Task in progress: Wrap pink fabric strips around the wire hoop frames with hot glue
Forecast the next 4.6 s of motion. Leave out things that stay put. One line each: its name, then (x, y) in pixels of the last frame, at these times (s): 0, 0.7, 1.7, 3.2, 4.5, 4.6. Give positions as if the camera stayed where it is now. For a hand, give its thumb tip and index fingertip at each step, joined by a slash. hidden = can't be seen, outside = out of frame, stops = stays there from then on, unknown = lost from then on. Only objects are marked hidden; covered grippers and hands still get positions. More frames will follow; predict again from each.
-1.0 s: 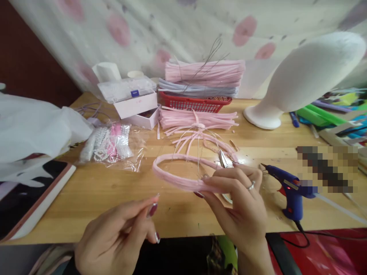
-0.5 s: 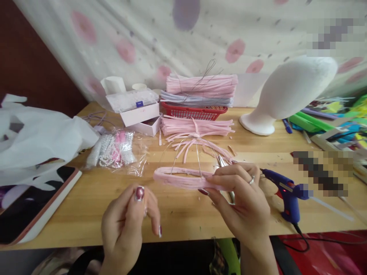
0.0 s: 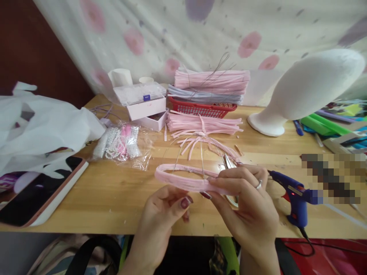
pink-wrapped wire hoop frame: (190, 174) (185, 173) (182, 176) (177, 177) (177, 174) (177, 174)
left hand: (192, 197)/(186, 195) (186, 185)/(189, 184) (175, 180)/(183, 184) (173, 192)/(171, 197) (173, 189)/(174, 195) (173, 188)/(174, 195)
right hand: (210, 184)/(210, 188) (208, 187)/(207, 190) (204, 188)/(202, 195) (184, 199)/(183, 205) (184, 195)/(183, 201) (184, 194)/(183, 201)

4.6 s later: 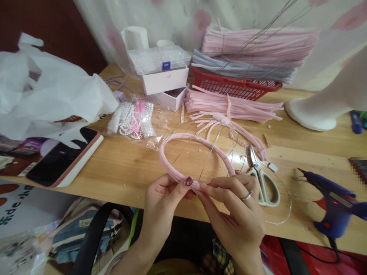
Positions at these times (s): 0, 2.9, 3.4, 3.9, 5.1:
pink-wrapped wire hoop frame: (197, 160) (202, 153) (203, 153) (201, 152) (200, 156)
left hand: (192, 176)/(191, 182) (198, 171)/(190, 174) (200, 172)/(192, 174) (198, 169)/(191, 173) (196, 168)/(195, 175)

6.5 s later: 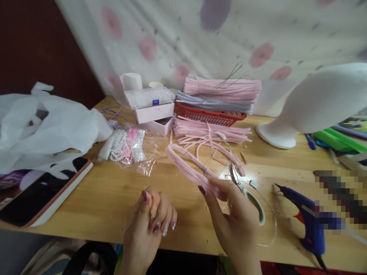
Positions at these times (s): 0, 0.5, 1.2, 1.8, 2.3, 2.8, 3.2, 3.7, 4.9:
pink-wrapped wire hoop frame: (196, 167) (201, 167) (195, 173) (191, 176) (190, 182) (189, 182) (188, 179) (184, 177) (190, 179)
left hand: (147, 187)/(152, 222) (167, 186)/(158, 176) (190, 182)/(193, 181) (190, 189)/(188, 184) (183, 188)/(183, 190) (181, 192)/(178, 195) (177, 192)/(180, 193) (177, 191)/(180, 198) (187, 197)/(190, 196)
right hand: (207, 189)/(206, 183) (211, 188)/(209, 182) (205, 199)/(202, 193) (202, 206)/(200, 202) (192, 204)/(190, 201) (190, 203)/(188, 204) (189, 202)/(187, 202) (190, 203)/(183, 205) (198, 203)/(194, 204)

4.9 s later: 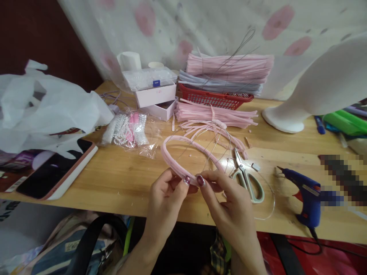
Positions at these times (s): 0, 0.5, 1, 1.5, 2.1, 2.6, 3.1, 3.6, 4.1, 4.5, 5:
left hand: (190, 176)/(193, 175) (192, 178)/(194, 176) (192, 176)/(194, 176) (190, 180)/(193, 178) (189, 176)/(192, 176) (188, 177)/(192, 176) (181, 171)/(181, 172) (183, 171)/(182, 171) (184, 171)/(182, 171) (175, 176)/(174, 176) (196, 184)/(205, 185)
right hand: (201, 180)/(197, 182) (201, 180)/(197, 182) (199, 180)/(197, 186) (198, 182)/(195, 186) (200, 181)/(199, 189) (200, 182)/(198, 188) (217, 181)/(221, 180) (258, 185)/(243, 201) (232, 175)/(233, 166) (237, 183)/(219, 173) (209, 197)/(199, 178)

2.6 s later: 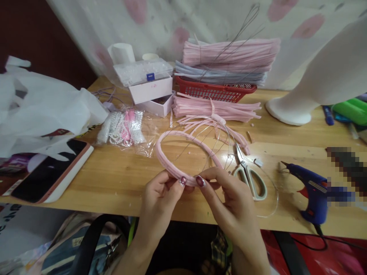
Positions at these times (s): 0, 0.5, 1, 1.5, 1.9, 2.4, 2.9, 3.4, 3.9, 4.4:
left hand: (186, 177)/(190, 176) (178, 171)/(179, 171) (180, 171)/(180, 171) (181, 170)/(180, 171) (172, 176)/(171, 176) (193, 186)/(202, 187) (185, 186)/(193, 192) (172, 185)/(181, 199) (166, 178)/(178, 171) (165, 182)/(186, 182)
right hand: (198, 182)/(196, 188) (216, 181)/(220, 180) (262, 187)/(244, 204) (233, 174)/(233, 165) (237, 185)/(217, 173) (207, 198)/(196, 179) (206, 196)/(193, 179) (216, 181)/(193, 174) (214, 183)/(187, 180) (210, 185)/(189, 179)

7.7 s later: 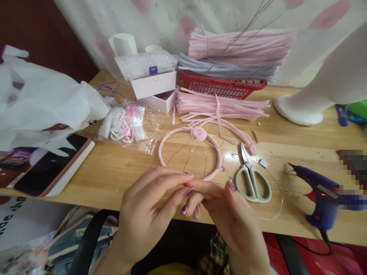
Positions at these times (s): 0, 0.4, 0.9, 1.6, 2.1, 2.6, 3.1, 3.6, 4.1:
left hand: (180, 185)/(191, 182) (172, 186)/(186, 184) (178, 191)/(182, 188) (176, 191)/(183, 189) (177, 194)/(182, 192) (150, 187)/(154, 210) (177, 183)/(187, 181) (182, 185)/(192, 192) (179, 183)/(187, 193)
right hand: (228, 181)/(191, 185) (243, 190)/(190, 189) (235, 196)/(192, 186) (240, 197)/(189, 191) (236, 189)/(186, 186) (258, 181)/(194, 163) (257, 213)/(207, 160) (212, 179)/(185, 159) (198, 189)/(198, 154)

